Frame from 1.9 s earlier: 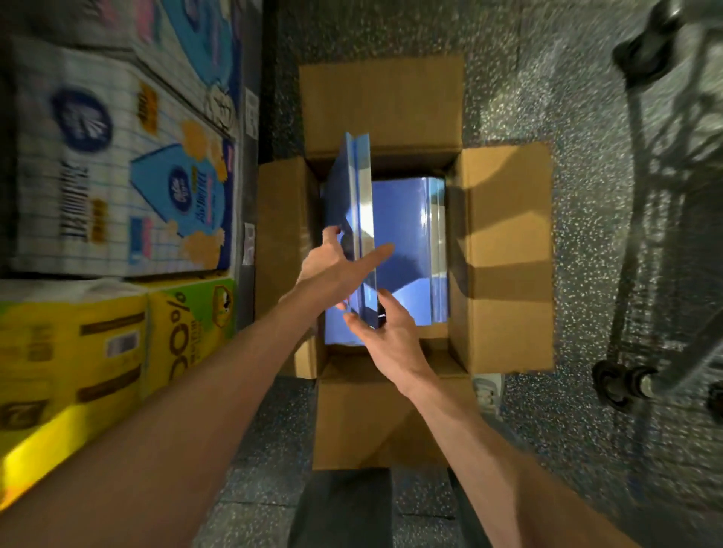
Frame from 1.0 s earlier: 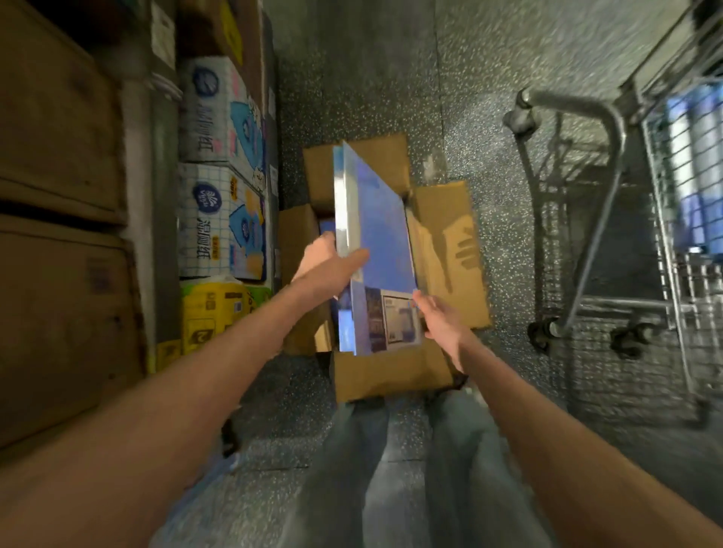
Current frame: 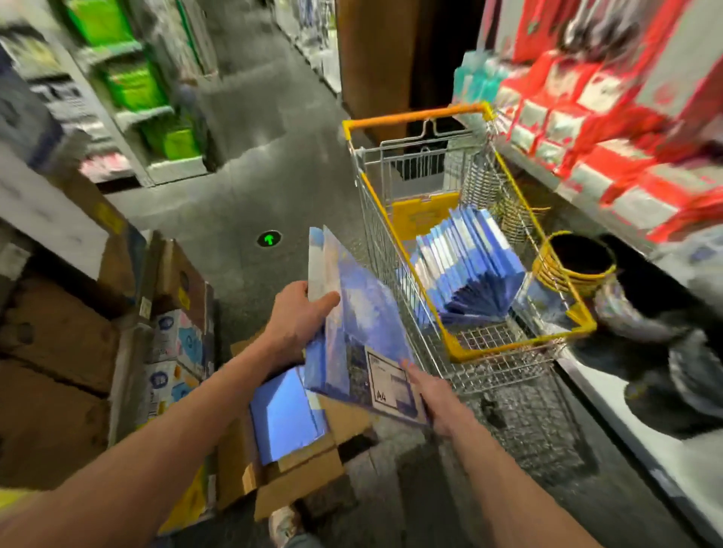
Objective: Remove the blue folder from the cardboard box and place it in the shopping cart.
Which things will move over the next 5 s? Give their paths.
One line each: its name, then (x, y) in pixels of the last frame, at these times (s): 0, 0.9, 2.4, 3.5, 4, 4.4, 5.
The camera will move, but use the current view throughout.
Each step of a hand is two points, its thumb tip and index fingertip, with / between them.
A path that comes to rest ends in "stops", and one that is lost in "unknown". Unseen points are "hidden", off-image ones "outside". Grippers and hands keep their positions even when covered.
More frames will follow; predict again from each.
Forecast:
bunch of blue folders: (359, 325) (504, 184) (516, 199) (444, 242) hidden hidden hidden
left hand: (337, 295)/(328, 305) (490, 176)/(478, 186) (497, 222)/(484, 222) (280, 374)/(283, 369) (271, 376)/(272, 374) (271, 382)/(273, 382) (282, 414)/(283, 414)
right hand: (397, 367)/(394, 388) (542, 288)/(544, 292) (521, 242)/(517, 242) (320, 380)/(320, 389) (303, 382)/(303, 387) (303, 379)/(305, 388) (305, 417)/(312, 414)

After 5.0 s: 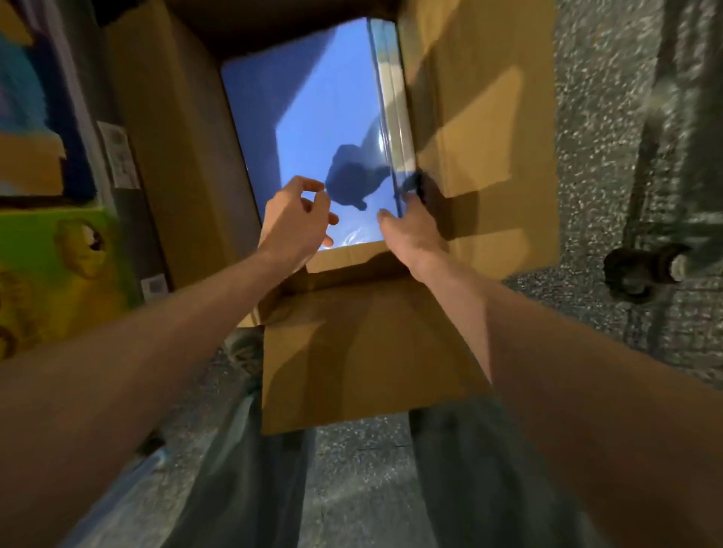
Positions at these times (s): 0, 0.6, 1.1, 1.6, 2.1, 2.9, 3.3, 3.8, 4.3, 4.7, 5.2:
bunch of blue folders: (319, 136) (306, 139) (278, 126) (275, 127) (280, 128) (288, 135) (264, 130) (270, 100) hidden hidden hidden
left hand: (322, 191)/(322, 186) (320, 156)/(305, 153) (320, 149)/(279, 135) (311, 151)/(278, 138) (314, 147)/(279, 132) (290, 124)/(240, 121) (271, 135)/(243, 138) (240, 57)/(183, 85) unknown
right hand: (381, 210)/(395, 197) (379, 172)/(349, 216) (375, 168)/(393, 168) (374, 170)/(393, 176) (387, 170)/(395, 176) (370, 151)/(319, 182) (352, 168)/(296, 193) (459, 177)/(374, 233) unknown

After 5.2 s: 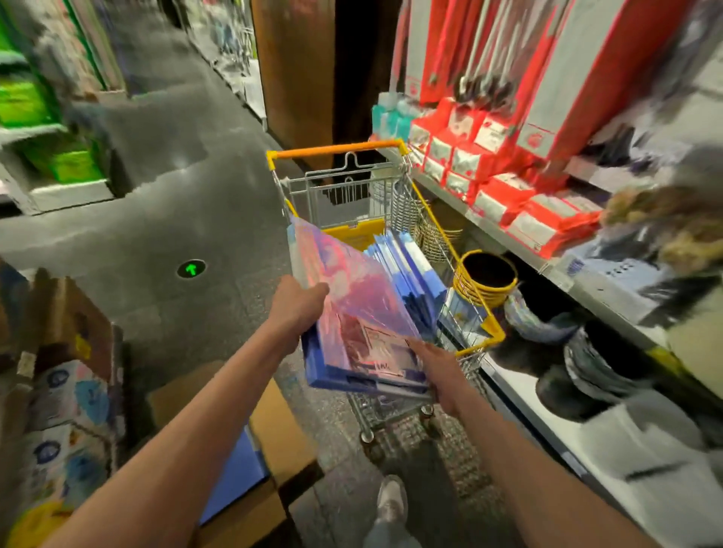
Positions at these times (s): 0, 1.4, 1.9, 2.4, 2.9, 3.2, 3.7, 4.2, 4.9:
bunch of blue folders: (356, 311) (402, 276) (403, 268) (403, 268) (403, 268) hidden hidden hidden hidden
bunch of blue folders: (235, 472) (235, 472) (235, 472) (235, 472) (235, 472) (235, 472) (235, 472) (235, 472) (220, 455)
left hand: (331, 283)/(321, 289) (425, 233)/(405, 233) (353, 249)/(352, 251) (224, 376)/(226, 373) (183, 407)/(185, 406) (185, 413)/(186, 413) (199, 456)/(201, 458) (216, 480)/(207, 473) (212, 484)/(199, 484)
right hand: (407, 342)/(403, 355) (454, 257)/(448, 269) (378, 264)/(372, 274) (263, 354)/(257, 372) (231, 386)/(224, 402) (220, 395)/(217, 410) (233, 436)/(238, 445) (240, 457)/(258, 451) (236, 454)/(259, 455)

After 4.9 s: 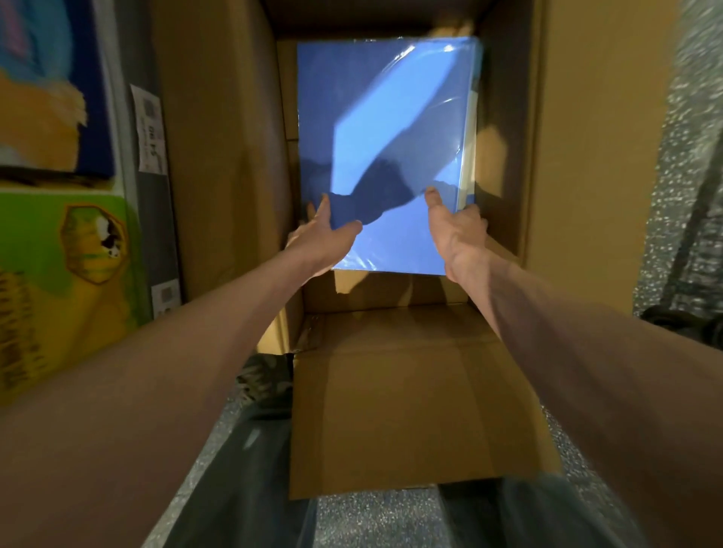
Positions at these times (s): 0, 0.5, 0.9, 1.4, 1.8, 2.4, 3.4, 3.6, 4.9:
bunch of blue folders: (384, 156) (386, 159) (355, 119) (357, 126) (357, 126) (360, 132) (338, 136) (324, 149) hidden
left hand: (358, 221)/(324, 192) (375, 182)/(346, 195) (420, 164)/(334, 124) (406, 169)/(360, 137) (397, 169)/(367, 166) (404, 173)/(369, 158) (387, 136)/(338, 96) (379, 141)/(321, 104) unknown
right hand: (429, 185)/(461, 206) (487, 170)/(452, 203) (478, 155)/(397, 206) (442, 184)/(469, 186) (434, 208)/(470, 196) (474, 175)/(456, 198) (494, 210)/(406, 227) (563, 261)/(458, 282) unknown

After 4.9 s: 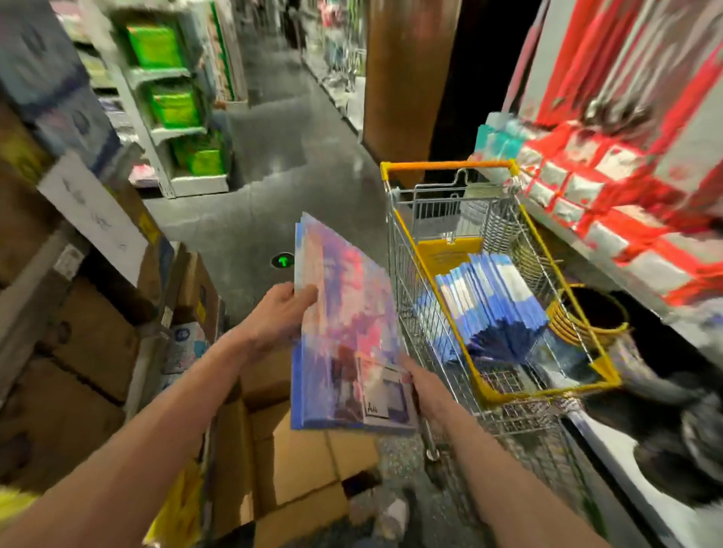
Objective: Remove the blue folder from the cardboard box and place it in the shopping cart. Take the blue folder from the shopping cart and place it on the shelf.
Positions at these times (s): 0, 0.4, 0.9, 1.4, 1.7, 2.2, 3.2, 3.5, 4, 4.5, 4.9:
bunch of blue folders: (350, 328) (441, 318) (496, 315) (498, 288) (497, 281) (495, 280) (497, 314) (492, 304) (492, 304) hidden hidden
metal shopping cart with yellow trim: (486, 282) (486, 282) (486, 282) (486, 282) (486, 282) (486, 282) (486, 282) (486, 282) (486, 282) (501, 331) (524, 387)
left hand: (323, 289)/(322, 316) (477, 281)/(466, 284) (555, 272)/(532, 265) (537, 250)/(522, 244) (527, 241)/(510, 234) (520, 243)/(496, 233) (525, 276)/(504, 275) (504, 312)/(494, 306) (501, 394)/(481, 382) (531, 442)/(509, 419) (506, 495)/(496, 479)
right hand: (389, 353)/(384, 383) (521, 356)/(515, 367) (597, 321)/(578, 341) (594, 297)/(581, 309) (575, 284)/(564, 295) (579, 289)/(573, 299) (543, 327)/(541, 336) (538, 356)/(538, 369) (559, 389)/(569, 410) (594, 476)/(601, 500) outside

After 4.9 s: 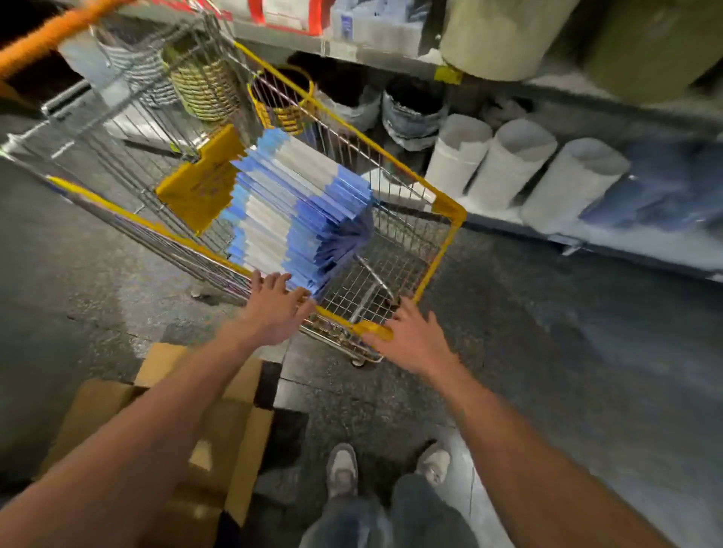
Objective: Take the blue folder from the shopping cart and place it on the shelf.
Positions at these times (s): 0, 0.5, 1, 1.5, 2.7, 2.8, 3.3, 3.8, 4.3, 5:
metal shopping cart with yellow trim: (271, 203) (355, 253) (476, 334) (635, 453) outside outside outside outside stops
left hand: (314, 297)/(307, 292) (440, 414)/(417, 378) outside/(529, 492) outside outside outside outside outside outside outside
right hand: (364, 332)/(386, 329) (478, 443)/(497, 424) outside outside outside outside outside outside outside outside

